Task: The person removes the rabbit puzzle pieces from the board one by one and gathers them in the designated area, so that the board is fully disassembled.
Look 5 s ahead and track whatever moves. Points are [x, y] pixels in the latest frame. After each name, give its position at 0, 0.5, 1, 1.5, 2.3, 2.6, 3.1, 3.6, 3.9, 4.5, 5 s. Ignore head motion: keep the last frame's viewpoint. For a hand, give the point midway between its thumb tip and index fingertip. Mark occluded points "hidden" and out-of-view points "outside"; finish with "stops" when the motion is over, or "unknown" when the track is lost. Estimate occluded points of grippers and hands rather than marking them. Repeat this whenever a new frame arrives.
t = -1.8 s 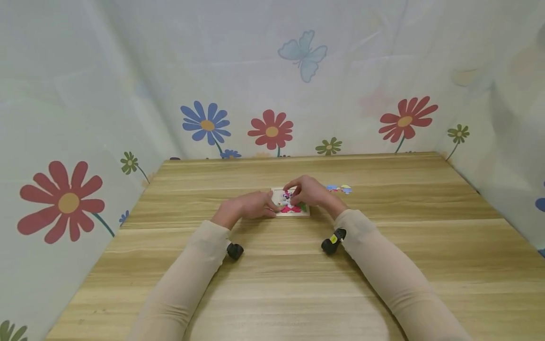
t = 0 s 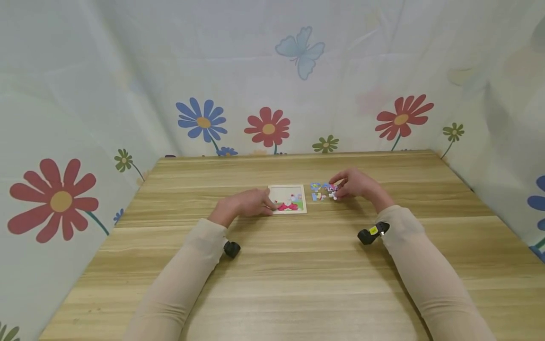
right hand: [325, 190] [326, 193] [325, 194] [325, 195] [326, 195] [325, 189] [303, 191] [287, 195] stops

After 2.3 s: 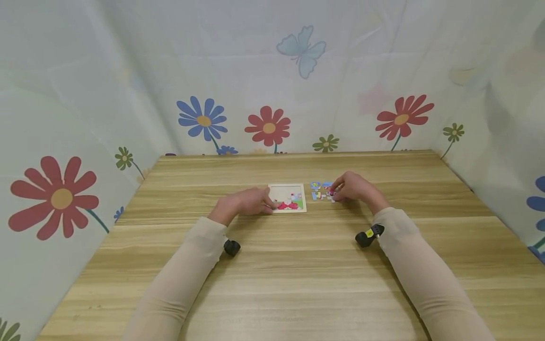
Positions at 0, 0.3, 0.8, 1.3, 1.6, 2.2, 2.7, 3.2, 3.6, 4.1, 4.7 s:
right hand: [326, 194] [325, 188] [303, 190] [287, 194] stops

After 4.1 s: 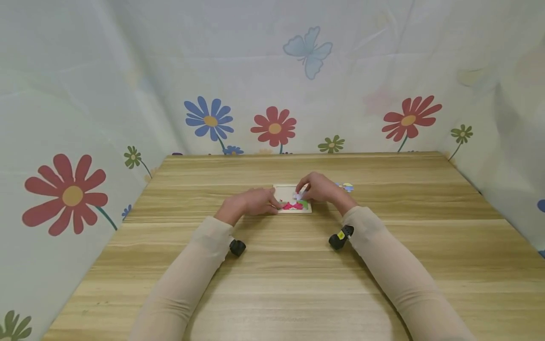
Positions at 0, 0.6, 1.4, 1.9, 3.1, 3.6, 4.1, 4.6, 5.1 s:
pale blue and white puzzle piece: [299, 196] [299, 196] [300, 194] [320, 191] [349, 195] stops
right hand: [295, 195] [295, 195] [296, 193] [313, 190] [342, 193] [341, 193] [342, 193] [331, 188] [285, 197]

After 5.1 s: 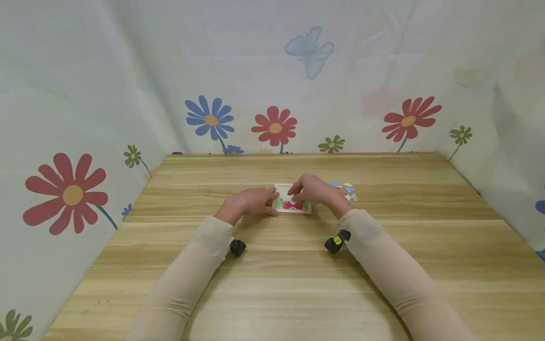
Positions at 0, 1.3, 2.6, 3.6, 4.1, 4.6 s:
right hand: [286, 196] [276, 201] stops

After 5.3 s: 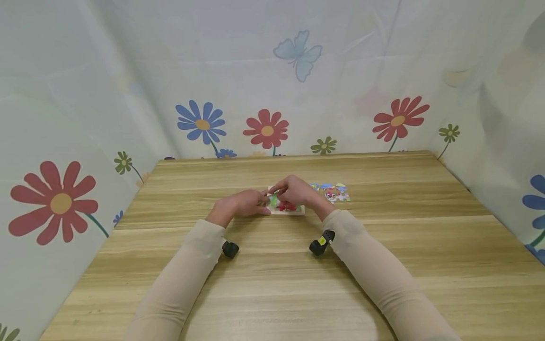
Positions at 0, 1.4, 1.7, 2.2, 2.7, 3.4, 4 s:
green corner puzzle piece: [273, 201] [319, 190] [317, 200] [318, 206] stops
right hand: [270, 194] [315, 187] [314, 197] [313, 204] [312, 207] [312, 206] [298, 199]

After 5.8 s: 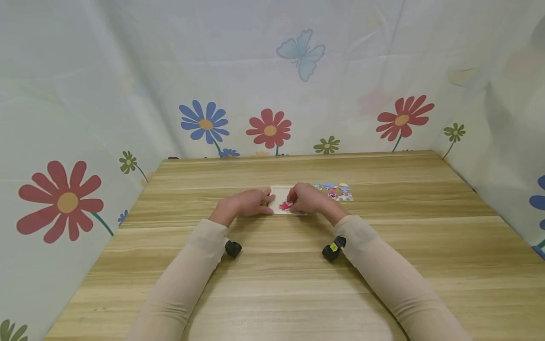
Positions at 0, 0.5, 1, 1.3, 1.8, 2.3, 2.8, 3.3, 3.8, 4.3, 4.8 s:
red and white puzzle piece: [286, 206] [286, 205] [287, 203] [294, 201] [318, 194] [334, 197] [337, 204] [334, 208] stops
right hand: [283, 206] [284, 205] [285, 201] [290, 197] [314, 193] [330, 193] [332, 199] [330, 205] [330, 205] [330, 204] [307, 198]

